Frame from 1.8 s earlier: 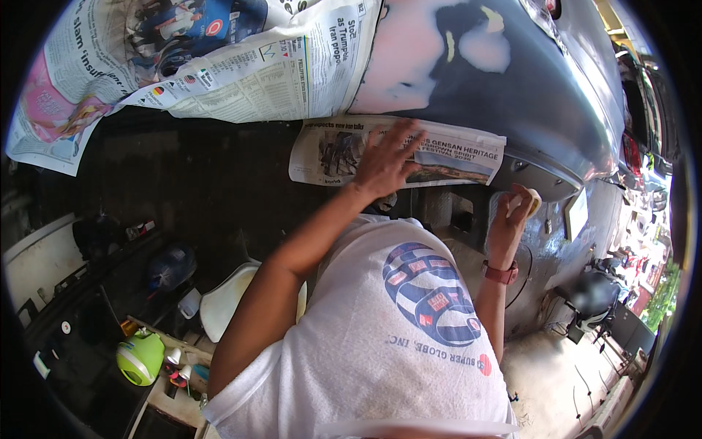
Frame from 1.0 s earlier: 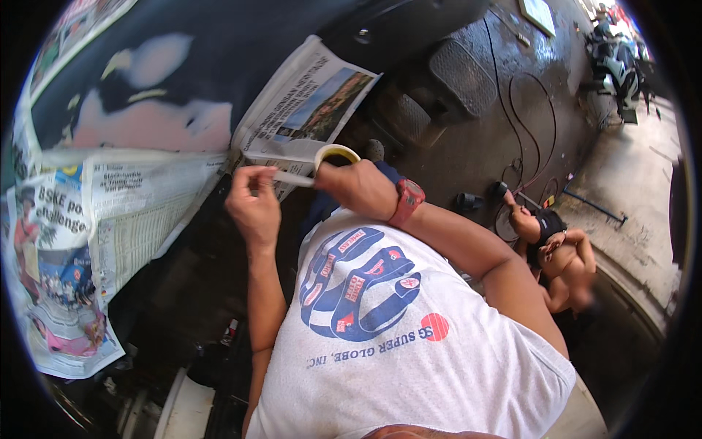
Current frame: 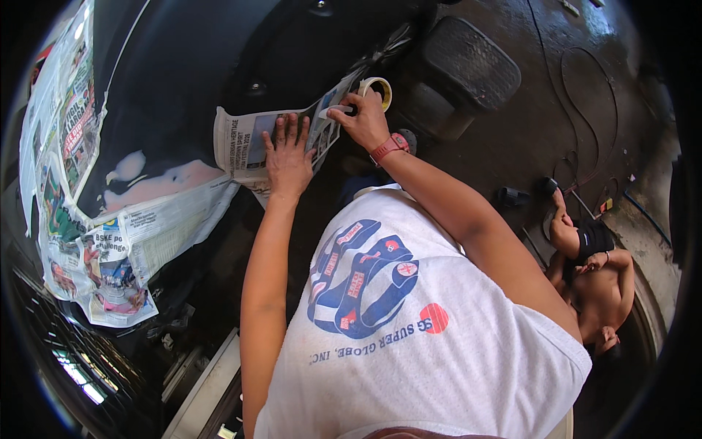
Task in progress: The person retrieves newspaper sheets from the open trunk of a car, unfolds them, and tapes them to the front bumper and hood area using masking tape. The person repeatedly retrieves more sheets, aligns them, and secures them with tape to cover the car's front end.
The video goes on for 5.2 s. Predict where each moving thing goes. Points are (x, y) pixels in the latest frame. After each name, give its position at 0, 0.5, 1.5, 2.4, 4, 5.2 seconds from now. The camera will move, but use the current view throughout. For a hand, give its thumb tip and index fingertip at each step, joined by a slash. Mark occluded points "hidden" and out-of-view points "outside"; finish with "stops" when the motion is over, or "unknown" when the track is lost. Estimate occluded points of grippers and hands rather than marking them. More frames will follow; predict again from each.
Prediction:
roll of masking tape: (375, 93) (363, 77) (321, 158) (322, 87) (403, 101) (372, 171)
newspaper sheet with Camella headline: (269, 145) (271, 147) (250, 164) (243, 164) (259, 169) (311, 138)
left hand: (313, 149)/(306, 116) (317, 153)/(308, 118) (316, 161)/(311, 157) (251, 137)/(240, 135) (241, 174)/(232, 168) (257, 182)/(257, 184)
right hand: (328, 115)/(342, 106) (317, 108)/(335, 97) (332, 176)/(310, 141) (291, 129)/(298, 121) (371, 117)/(377, 107) (355, 190)/(361, 183)

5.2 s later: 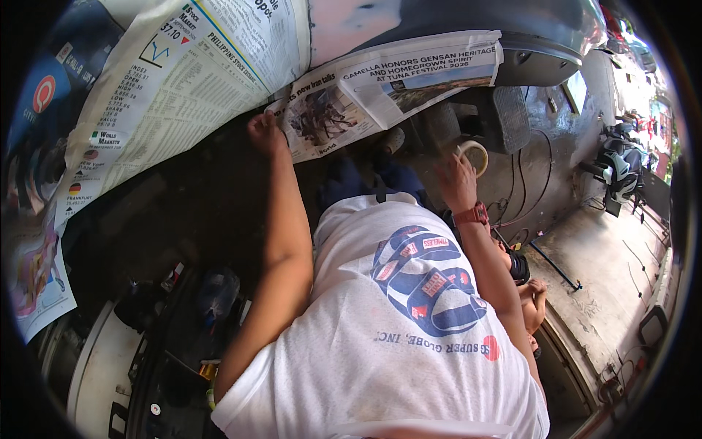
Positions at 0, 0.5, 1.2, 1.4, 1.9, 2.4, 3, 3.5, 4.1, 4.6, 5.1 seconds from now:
roll of masking tape: (471, 159) (314, 91) (318, 89) (320, 100) (449, 166) (467, 201) (465, 210) (520, 235) (564, 202) (550, 212) (579, 138)
newspaper sheet with Camella headline: (384, 95) (373, 90) (379, 91) (375, 90) (375, 90) (374, 82) (374, 82) (374, 82) (374, 82) hidden hidden
left hand: (267, 111)/(262, 114) (263, 111)/(258, 119) (249, 101)/(235, 101) (243, 108)/(230, 111) (239, 99)/(227, 102) (195, 112)/(202, 100) (269, 149)/(265, 148) (450, 160)/(444, 150) (529, 172)/(526, 166) (568, 110)/(565, 104) (581, 68)/(576, 63)
right hand: (438, 168)/(444, 164) (319, 125)/(315, 108) (325, 118)/(321, 102) (329, 138)/(320, 119) (421, 193)/(425, 159) (437, 204)/(452, 187) (449, 205)/(454, 197) (513, 228)/(516, 221) (560, 198)/(561, 190) (548, 196)/(544, 201) (575, 125)/(572, 131)

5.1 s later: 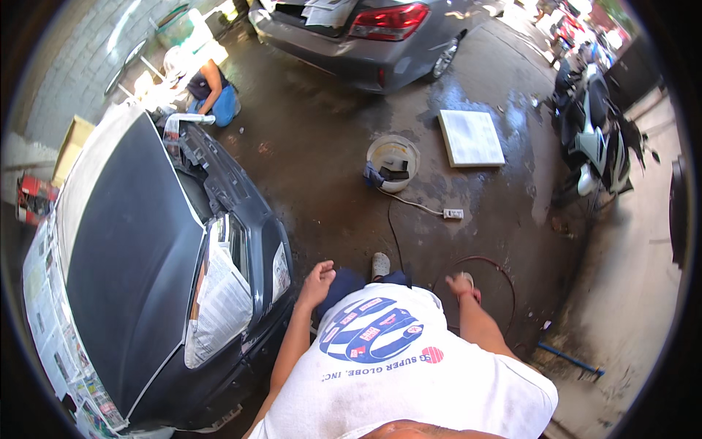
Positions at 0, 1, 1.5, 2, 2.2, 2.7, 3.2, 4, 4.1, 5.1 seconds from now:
roll of masking tape: (465, 280) (402, 150) (376, 82) (290, 132) (264, 111) (307, 76) (296, 81) (295, 81) (297, 79) (311, 67)
folded newspaper page: hidden (335, 17) (335, 17) (335, 17) (335, 17) (350, 9) (356, 10) (376, 19) stops
left hand: (331, 271)/(328, 263) (249, 83)/(251, 85) (311, 34)/(314, 37) (356, 35)/(356, 39) (359, 34)/(360, 36) outside outside/(364, 3) (357, 2)/outside (356, 4)/(357, 2) (359, 19)/(369, 15)
right hand: (444, 277)/(453, 279) (378, 148)/(388, 153) (362, 77)/(371, 83) (292, 122)/(293, 136) (265, 103)/(267, 115) (304, 69)/(310, 79) (293, 75)/(298, 84) (289, 75)/(294, 84) (292, 73)/(297, 82) (304, 62)/(311, 70)

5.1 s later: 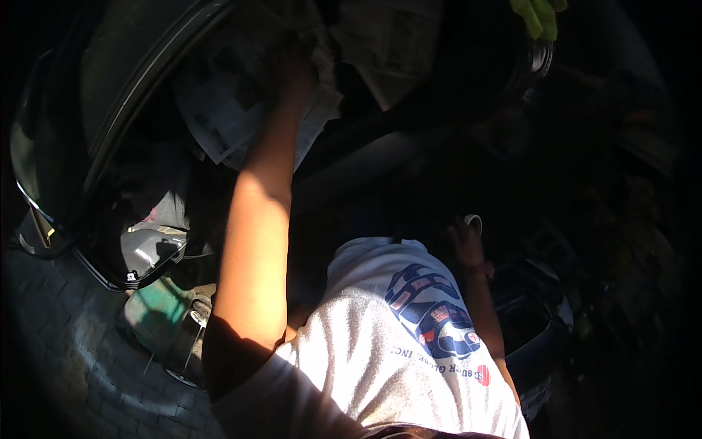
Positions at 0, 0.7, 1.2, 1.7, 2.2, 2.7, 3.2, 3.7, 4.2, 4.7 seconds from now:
roll of masking tape: (473, 225) (463, 241) (462, 216) (465, 239) (464, 245) (473, 244) (469, 182) (507, 148) (554, 100) (567, 101)
large newspaper sheet with colour photos and advert: hidden hidden hidden hidden hidden hidden hidden (395, 52) (500, 75) (572, 114)
folded newspaper page: (386, 49) (386, 49) (386, 49) (376, 38) (380, 40) (380, 40) (380, 40) hidden hidden hidden
left hand: (315, 62)/(311, 37) (256, 4)/outside (252, 34)/(248, 28) (374, 64)/(380, 47) (298, 33)/(304, 18) (327, 62)/(334, 50) (326, 32)/(326, 22) (405, 126)/(367, 80) (374, 94)/(337, 73) (485, 139)/(479, 117)
right hand: (450, 229)/(455, 218) (442, 240)/(446, 229) (438, 219)/(443, 206) (443, 237)/(448, 228) (443, 243)/(448, 236) (454, 243)/(459, 235) (445, 200)/(449, 176) (407, 4)/(401, 8) (561, 65)/(557, 54) (529, 187)/(542, 138)

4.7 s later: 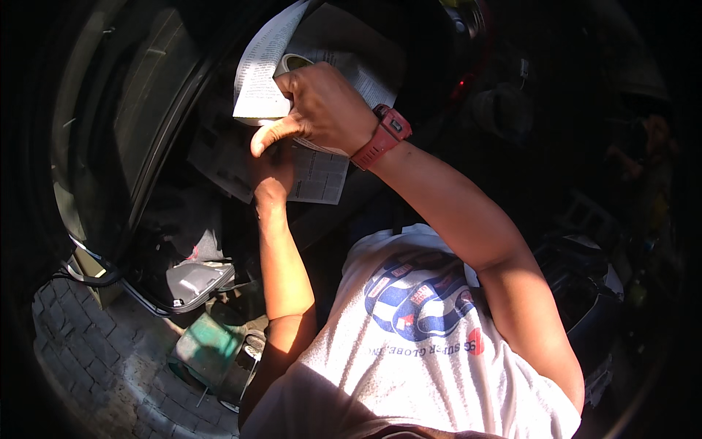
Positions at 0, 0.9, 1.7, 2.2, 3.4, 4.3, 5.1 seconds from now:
roll of masking tape: (295, 70) hidden hidden hidden (579, 215) (613, 206) hidden
large newspaper sheet with colour photos and advert: (318, 71) (361, 132) (389, 109) (512, 119) (585, 137) (633, 134) (242, 372)
left hand: (294, 131)/(286, 119) (278, 215)/(283, 185) (304, 172)/(305, 160) (280, 166)/(286, 168) (556, 41)/(546, 34) (650, 98)/(647, 101) (244, 402)/(263, 411)
right hand: (260, 154)/(304, 109) (468, 121)/(458, 123) (494, 86)/(489, 86) (658, 186)/(668, 166) (597, 222)/(591, 215) (618, 190)/(615, 194) (257, 287)/(281, 305)

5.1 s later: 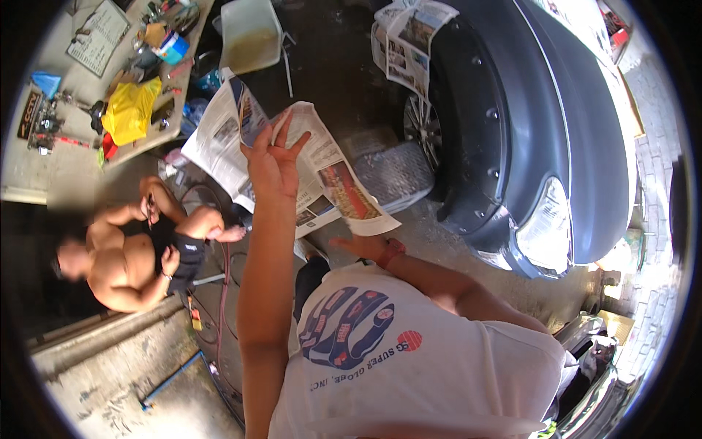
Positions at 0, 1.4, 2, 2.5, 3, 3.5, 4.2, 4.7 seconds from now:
roll of masking tape: hidden (405, 80) (420, 78) (429, 62) (422, 74) (417, 81) (382, 46) (374, 34)
large newspaper sheet with colour photos and advert: (296, 170) (357, 85) (373, 50) (396, 38) (400, 46) (397, 55) (390, 44) (382, 41)
left hand: (275, 134)/(271, 120) (344, 65)/(341, 65) (364, 26)/(365, 27) (388, 16)/(388, 17) (397, 25)/(399, 27) (398, 28)/(395, 33) (387, 29)/(393, 29) (374, 31)/(379, 31)
right hand: (341, 247)/(350, 215) (382, 86)/(388, 83) (405, 74)/(410, 77) (418, 57)/(421, 59) (416, 69)/(420, 71) (415, 73)/(417, 75) (379, 44)/(385, 46) (367, 31)/(381, 33)

